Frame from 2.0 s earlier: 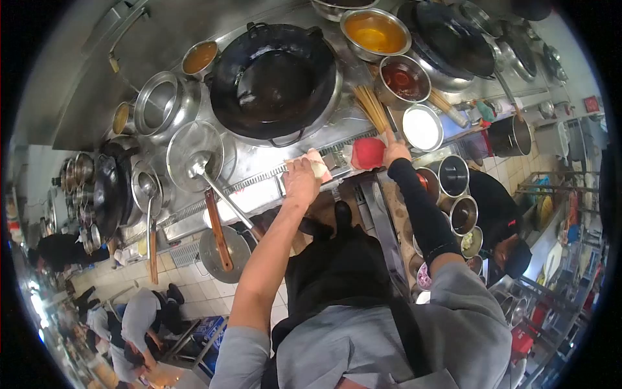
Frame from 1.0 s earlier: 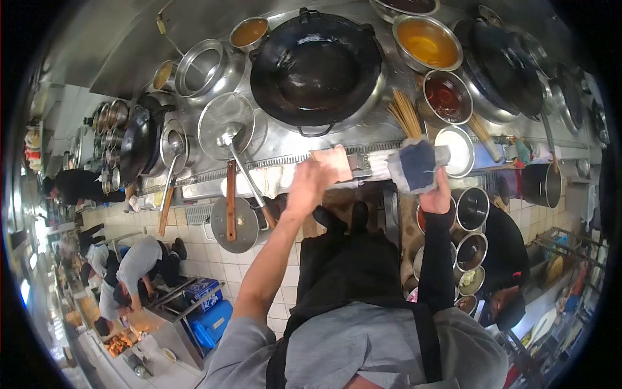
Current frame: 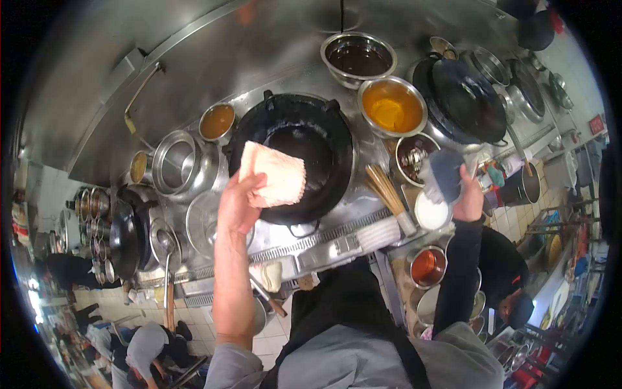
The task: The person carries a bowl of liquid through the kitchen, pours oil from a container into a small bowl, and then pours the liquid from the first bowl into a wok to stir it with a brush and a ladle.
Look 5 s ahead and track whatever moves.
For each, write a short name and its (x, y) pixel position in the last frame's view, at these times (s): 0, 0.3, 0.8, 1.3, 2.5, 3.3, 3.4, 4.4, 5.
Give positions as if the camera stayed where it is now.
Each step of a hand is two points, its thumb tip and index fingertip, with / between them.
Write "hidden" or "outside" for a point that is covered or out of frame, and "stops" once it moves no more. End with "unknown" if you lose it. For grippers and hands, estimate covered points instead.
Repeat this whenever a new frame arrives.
pink folded cloth: (274, 175) (291, 72) (311, 52) (309, 54) (324, 51) (312, 48) (305, 47) (199, 347) outside
red and blue cloth: (442, 175) (436, 78) (397, 57) (397, 60) (401, 65) (383, 55) (378, 49) (271, 210) (238, 378)
wide-rimmed steel oil bowl: (359, 58) (359, 58) (359, 58) (358, 64) (358, 64) (346, 59) (340, 57) (244, 245) (259, 386)
left hand: (260, 176)/(263, 163) (277, 78)/(278, 75) (303, 53)/(303, 55) (302, 55)/(299, 58) (321, 50)/(322, 54) (313, 51)/(311, 54) (306, 49)/(304, 53) (205, 324)/(208, 323) outside
right hand: (457, 175)/(462, 160) (441, 65)/(439, 63) (394, 51)/(396, 63) (396, 66)/(399, 63) (403, 60)/(399, 59) (384, 53)/(384, 53) (379, 48)/(378, 48) (271, 223)/(272, 223) (240, 386)/(236, 384)

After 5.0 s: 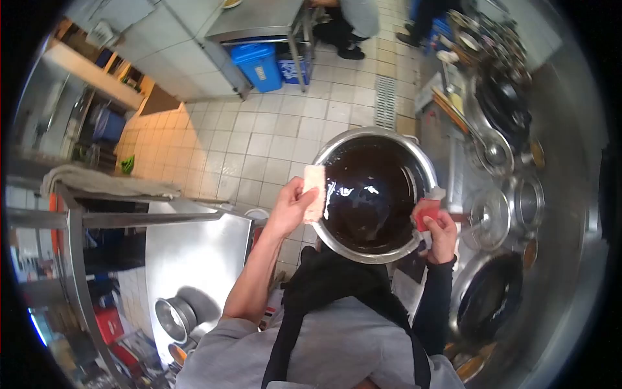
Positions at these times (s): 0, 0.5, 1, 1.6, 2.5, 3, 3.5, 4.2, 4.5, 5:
pink folded cloth: (314, 192) (223, 175) (169, 158) (131, 176) (112, 266) (115, 320) (112, 339) (100, 335) (97, 336) (95, 339)
red and blue cloth: (427, 213) (290, 110) (188, 91) (123, 130) (98, 239) (101, 289) (99, 310) (89, 312) (86, 314) (85, 322)
wide-rimmed steel oil bowl: (371, 195) (250, 139) (174, 124) (124, 154) (104, 254) (107, 304) (105, 325) (94, 324) (92, 326) (90, 331)
left hand: (316, 190)/(315, 191) (222, 172)/(224, 174) (168, 157)/(170, 159) (129, 176)/(131, 177) (112, 266)/(113, 266) (115, 319)/(116, 319) (111, 339)/(113, 339) (99, 335)/(100, 335) (97, 336)/(98, 335) (95, 339)/(96, 339)
right hand: (426, 218)/(428, 212) (292, 113)/(291, 110) (188, 90)/(188, 90) (122, 129)/(123, 130) (97, 238)/(98, 238) (100, 288)/(101, 288) (98, 310)/(99, 309) (88, 312)/(89, 311) (86, 314)/(86, 314) (85, 322)/(85, 321)

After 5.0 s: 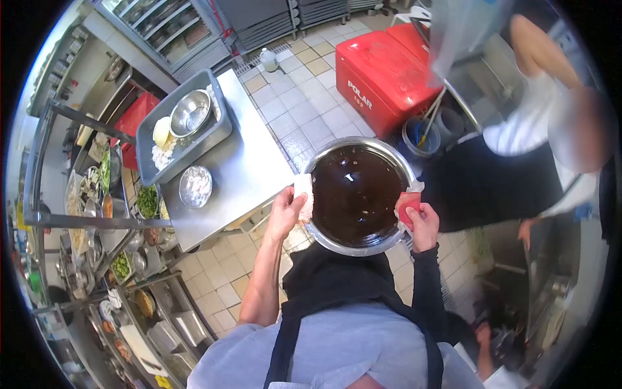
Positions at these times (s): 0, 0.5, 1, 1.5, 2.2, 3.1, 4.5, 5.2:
pink folded cloth: (304, 196) (286, 79) (248, 40) (203, 44) (141, 90) (86, 164) (67, 266) (72, 296)
red and blue cloth: (408, 206) (367, 62) (299, 10) (237, 10) (152, 56) (91, 131) (61, 241) (68, 275)
wide-rimmed steel oil bowl: (356, 196) (325, 65) (272, 22) (218, 27) (145, 73) (88, 148) (64, 252) (70, 285)
left hand: (304, 196)/(305, 199) (285, 76)/(286, 80) (248, 38)/(249, 40) (202, 43)/(203, 45) (140, 89)/(142, 90) (86, 164)/(87, 164) (67, 266)/(68, 266) (72, 296)/(73, 295)
right hand: (409, 208)/(410, 207) (368, 62)/(369, 61) (300, 9)/(300, 9) (236, 9)/(236, 10) (153, 55)/(152, 56) (91, 131)/(91, 131) (61, 241)/(61, 241) (68, 275)/(68, 275)

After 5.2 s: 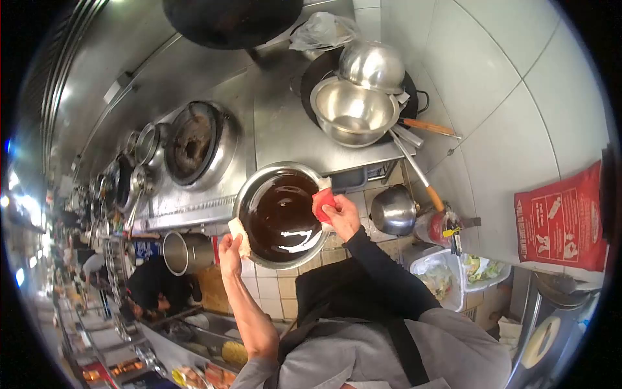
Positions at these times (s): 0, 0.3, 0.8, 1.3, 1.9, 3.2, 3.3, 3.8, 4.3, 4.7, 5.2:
pink folded cloth: (239, 236) (233, 191) (232, 158) (234, 161) (236, 161) (232, 155) (231, 155) (229, 155) (254, 182) (300, 213) (331, 217)
red and blue cloth: (324, 203) (309, 163) (308, 134) (412, 194) (385, 230) (317, 173) (309, 160) (302, 162) (327, 224) (363, 266) (374, 261)
wide-rimmed steel oil bowl: (281, 215) (273, 176) (269, 143) (262, 144) (261, 145) (274, 147) (274, 146) (273, 149) (302, 193) (340, 229) (356, 233)
steel bowl with greasy residue: (394, 210) (394, 210) (394, 210) (390, 207) (378, 230) (437, 291) stops
left hand: (239, 235)/(241, 237) (233, 188)/(232, 193) (231, 156)/(230, 161) (234, 158)/(234, 162) (235, 157)/(237, 162) (231, 154)/(231, 155) (231, 153)/(232, 154) (231, 153)/(232, 154) (255, 183)/(256, 182) (301, 214)/(302, 213) (333, 218)/(333, 217)
right hand: (324, 207)/(326, 205) (309, 167)/(313, 166) (311, 140)/(317, 139) (412, 197)/(415, 196) (384, 238)/(388, 231) (323, 174)/(322, 170) (314, 160)/(314, 158) (300, 161)/(305, 161) (329, 222)/(331, 220) (364, 264)/(367, 263) (375, 258)/(378, 256)

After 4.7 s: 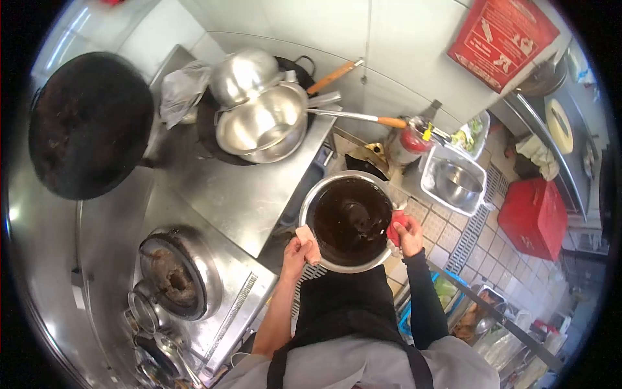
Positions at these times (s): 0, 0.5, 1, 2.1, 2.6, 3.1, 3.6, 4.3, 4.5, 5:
pink folded cloth: (308, 244) (330, 221) (331, 205) (346, 159) (357, 237) (375, 240) (400, 219) (435, 215) (426, 220) (347, 253)
red and blue cloth: (397, 227) (395, 214) (389, 206) (393, 186) (407, 196) (453, 232) (483, 226) (476, 201) (484, 209) (444, 245)
wide-rimmed steel oil bowl: (349, 221) (360, 210) (358, 200) (365, 179) (368, 165) stops
steel bowl with greasy residue: (457, 183) (457, 183) (457, 183) (457, 183) (457, 183) (457, 183) (457, 183) (469, 182) (477, 184) (409, 224)
left hand: (309, 243)/(310, 242) (332, 220)/(332, 219) (333, 202)/(332, 204) (343, 155)/(346, 157) (355, 230)/(358, 232) (369, 230)/(380, 229) (394, 208)/(400, 208) (436, 209)/(431, 208) (426, 213)/(424, 213) (345, 253)/(346, 239)
right hand: (396, 224)/(397, 221) (393, 212)/(393, 208) (387, 203)/(387, 202) (390, 184)/(391, 185) (413, 189)/(409, 184) (462, 240)/(458, 226) (491, 225)/(486, 222) (478, 199)/(477, 196) (485, 207)/(486, 202) (445, 248)/(442, 233)

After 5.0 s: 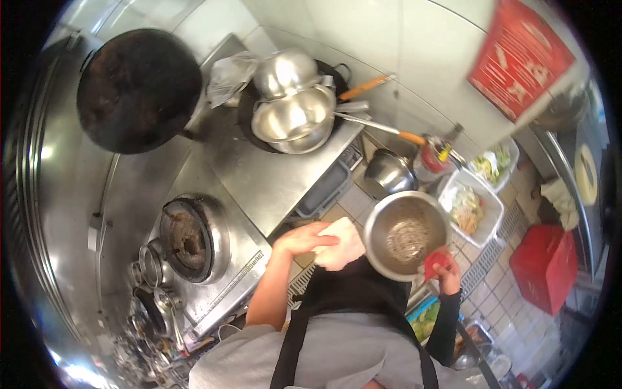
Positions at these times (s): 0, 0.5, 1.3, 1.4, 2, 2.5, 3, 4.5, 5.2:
pink folded cloth: (339, 244) (207, 203) (287, 82) (287, 82) (273, 66) (297, 116) (402, 239) (540, 254) (572, 277)
red and blue cloth: (436, 264) (289, 207) (322, 139) (320, 135) (332, 117) (426, 210) (474, 301) (519, 318) (545, 349)
steel bowl with greasy residue: (407, 235) (258, 198) (254, 193) (254, 193) (254, 193) (254, 193) (254, 193) hidden hidden
clean shiny steel bowl: (294, 119) (294, 119) (294, 119) (294, 119) (295, 114) (381, 186) (453, 268) (532, 268) (564, 289)
round steel mixing bowl: (286, 74) (286, 74) (286, 70) (286, 70) (278, 61) (290, 76) (290, 76) hidden hidden
left hand: (336, 243)/(341, 233) (200, 200)/(201, 189) (295, 97)/(293, 88) (293, 95)/(293, 88) (281, 75)/(277, 74) (285, 113)/(287, 112) (406, 230)/(412, 232) (539, 261)/(539, 258) (571, 281)/(572, 279)
right hand: (436, 267)/(438, 252) (291, 205)/(292, 201) (326, 135)/(322, 135) (325, 129)/(322, 131) (326, 109)/(325, 101) (419, 203)/(422, 185) (474, 295)/(483, 285) (522, 319)/(522, 317) (544, 354)/(543, 354)

